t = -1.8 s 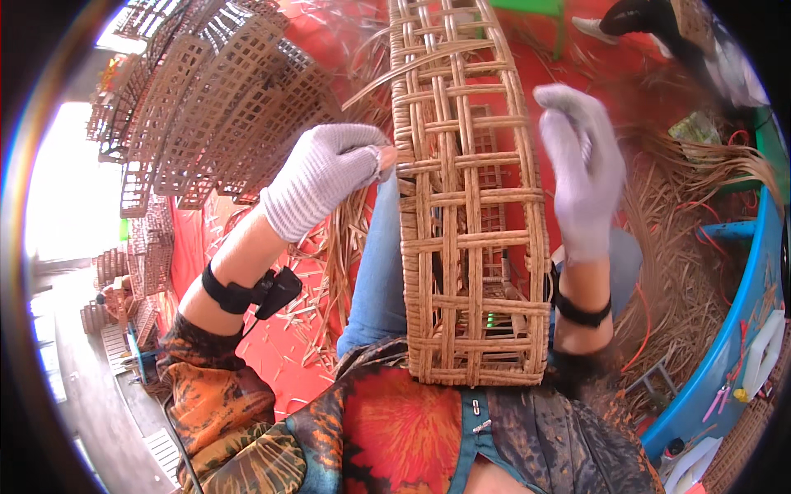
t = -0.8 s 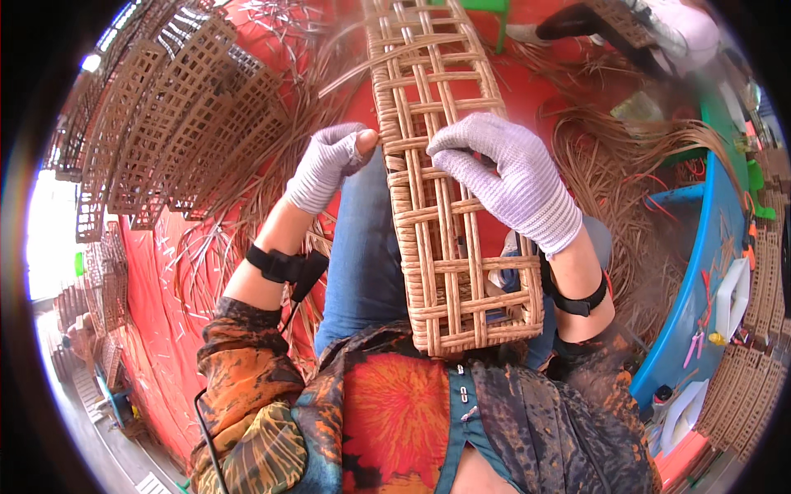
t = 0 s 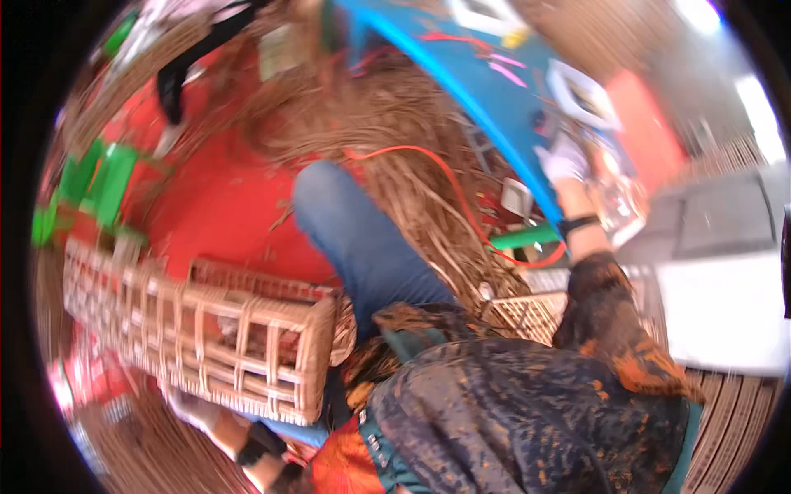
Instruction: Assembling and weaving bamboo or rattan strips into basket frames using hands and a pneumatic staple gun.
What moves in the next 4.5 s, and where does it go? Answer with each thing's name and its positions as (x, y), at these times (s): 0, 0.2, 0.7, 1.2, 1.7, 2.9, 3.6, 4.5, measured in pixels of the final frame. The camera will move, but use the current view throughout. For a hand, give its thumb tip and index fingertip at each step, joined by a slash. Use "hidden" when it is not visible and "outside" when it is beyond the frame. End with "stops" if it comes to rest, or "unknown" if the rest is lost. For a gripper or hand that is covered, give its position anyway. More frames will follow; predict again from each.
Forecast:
woven rattan basket frame: (204, 340) (211, 325) (218, 306) (228, 303) (229, 311) (206, 313) (200, 330) (196, 305)
grey pneumatic staple gun: (548, 133) (553, 128) (193, 50) (137, 486) (131, 465) (318, 84) (519, 116) (519, 116)
pink-handled cutters: (504, 67) (504, 67) (504, 67) (504, 67) (504, 67) hidden (491, 55) (415, 32)
left hand: (164, 381)/(162, 353) (189, 365)/(179, 353) (173, 359)/(188, 362) (175, 362)/(191, 360) (172, 368)/(192, 367) (200, 362)/(185, 345) (175, 386)/(173, 360) (151, 361)/(167, 372)
right hand: (539, 147)/(562, 133) (548, 141)/(566, 121) (345, 23)/(357, 18) (165, 338)/(132, 327) (157, 313)/(122, 302) (365, 99)/(369, 70) (496, 63)/(504, 57) (436, 41)/(422, 24)

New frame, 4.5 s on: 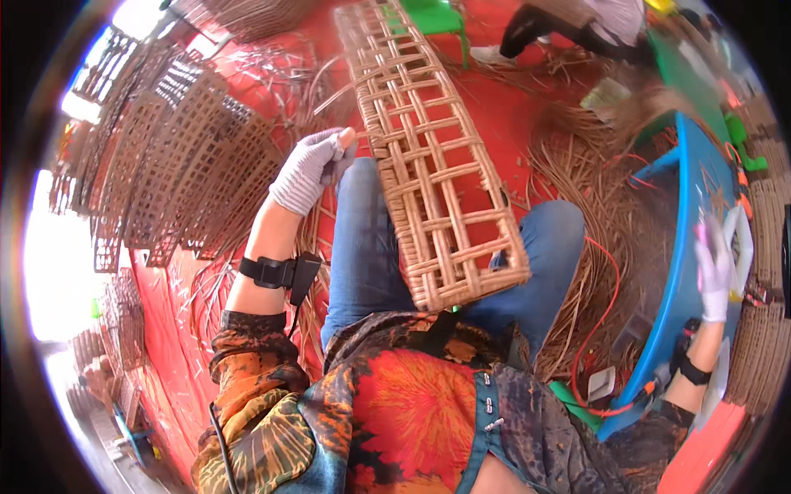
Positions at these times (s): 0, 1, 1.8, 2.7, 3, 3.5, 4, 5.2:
pink-handled cutters: (702, 230) (392, 191) (392, 166) (344, 65) (341, 64) (493, 61) (683, 299) (676, 345)
left hand: (347, 134)/(344, 155) (387, 113)/(402, 118) (361, 136)/(366, 141) (359, 45)/(368, 50) (356, 51)/(363, 56) (305, 99)/(305, 93) (338, 132)/(338, 122) (370, 85)/(372, 80)
right hand: (703, 249)/(709, 228) (423, 193)/(460, 166) (428, 178)/(450, 162) (386, 80)/(407, 63) (383, 76)/(408, 64) (536, 95)/(552, 87) (681, 296)/(693, 301) (495, 240)/(509, 219)

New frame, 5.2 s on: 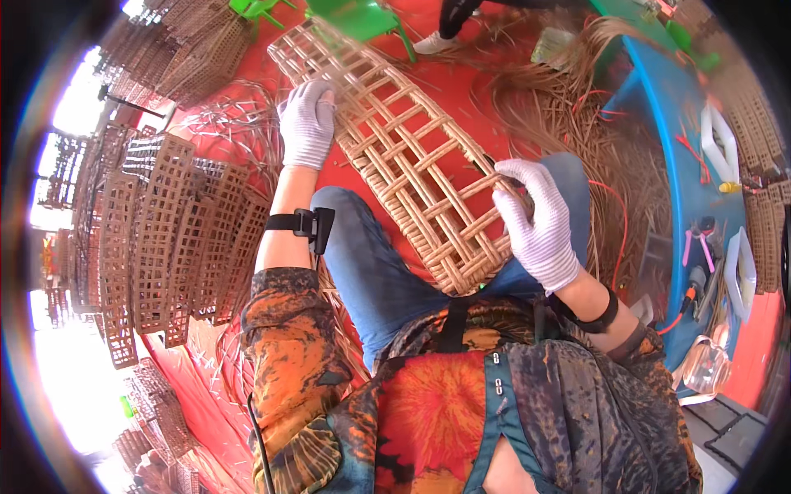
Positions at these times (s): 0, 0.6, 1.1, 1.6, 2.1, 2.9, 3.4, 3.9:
woven rattan basket frame: (402, 154) (389, 140) (393, 142) (386, 142) (386, 144) (391, 137) (403, 142) (388, 141)
left hand: (331, 94)/(330, 89) (303, 128)/(299, 128) (298, 132)/(300, 134) (302, 128)/(302, 133) (303, 126)/(303, 129) (298, 129)/(298, 130) (290, 134)/(286, 129) (292, 138)/(289, 135)
right hand: (501, 194)/(507, 168) (522, 61)/(522, 51) (532, 134)/(524, 89) (533, 113)/(516, 88) (532, 138)/(530, 105) (553, 128)/(544, 98) (545, 147)/(541, 120) (550, 130)/(553, 112)

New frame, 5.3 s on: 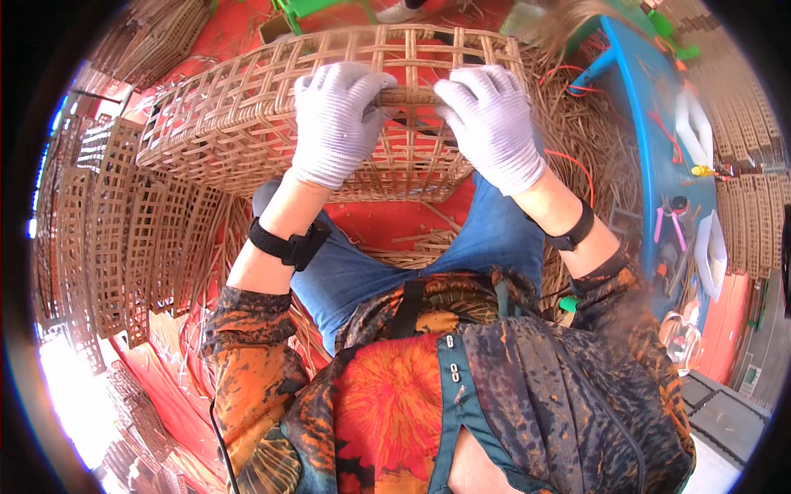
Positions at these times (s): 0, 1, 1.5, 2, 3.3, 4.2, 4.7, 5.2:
woven rattan basket frame: (340, 117) (329, 103) (328, 109) (319, 118) (302, 127) (308, 117) (310, 105) (302, 111)
left hand: (383, 110)/(388, 84) (381, 80)/(385, 53) (376, 76)/(382, 60) (285, 119)/(277, 80) (265, 114)/(242, 79) (245, 125)/(233, 102) (249, 120)/(237, 97) (188, 161)/(178, 132)
right hand: (445, 113)/(439, 87) (448, 73)/(440, 43) (451, 67)/(441, 45) (369, 96)/(353, 56) (318, 95)/(307, 69) (270, 113)/(249, 94) (276, 102)/(263, 76) (231, 131)/(211, 102)

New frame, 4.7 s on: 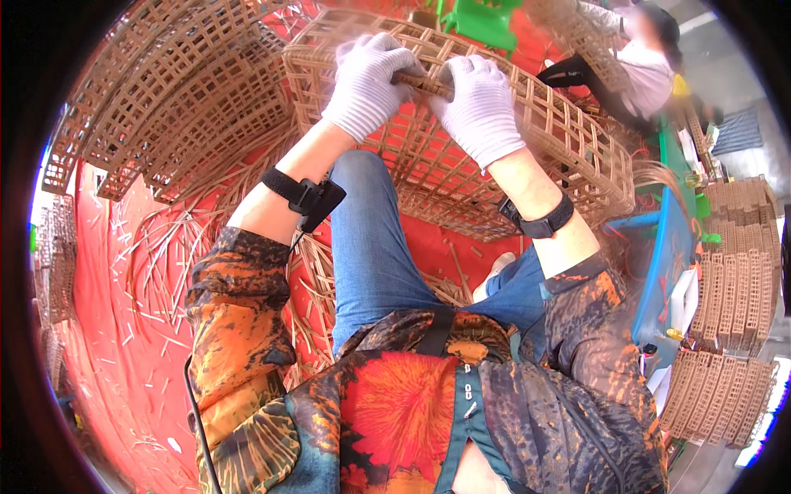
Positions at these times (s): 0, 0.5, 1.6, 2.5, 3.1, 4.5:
woven rattan basket frame: (460, 123) (451, 122) (472, 129) (478, 140) (452, 132) (421, 90)
left hand: (405, 92)/(417, 69) (322, 74)/(341, 44) (316, 47)/(333, 26) (292, 39)/(304, 17) (290, 45)/(288, 17) outside
right hand: (435, 98)/(447, 73) (386, 86)/(397, 51) (500, 111)/(511, 107) (600, 160)/(606, 153) (598, 157)/(609, 141) outside

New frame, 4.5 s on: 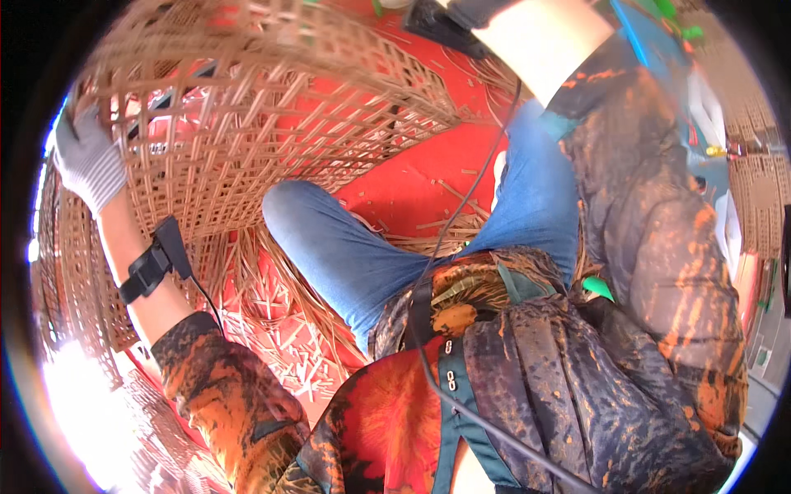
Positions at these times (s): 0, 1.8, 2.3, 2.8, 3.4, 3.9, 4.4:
woven rattan basket frame: (253, 117) (341, 82) (312, 75) (301, 89) (296, 97) (297, 104) (306, 102)

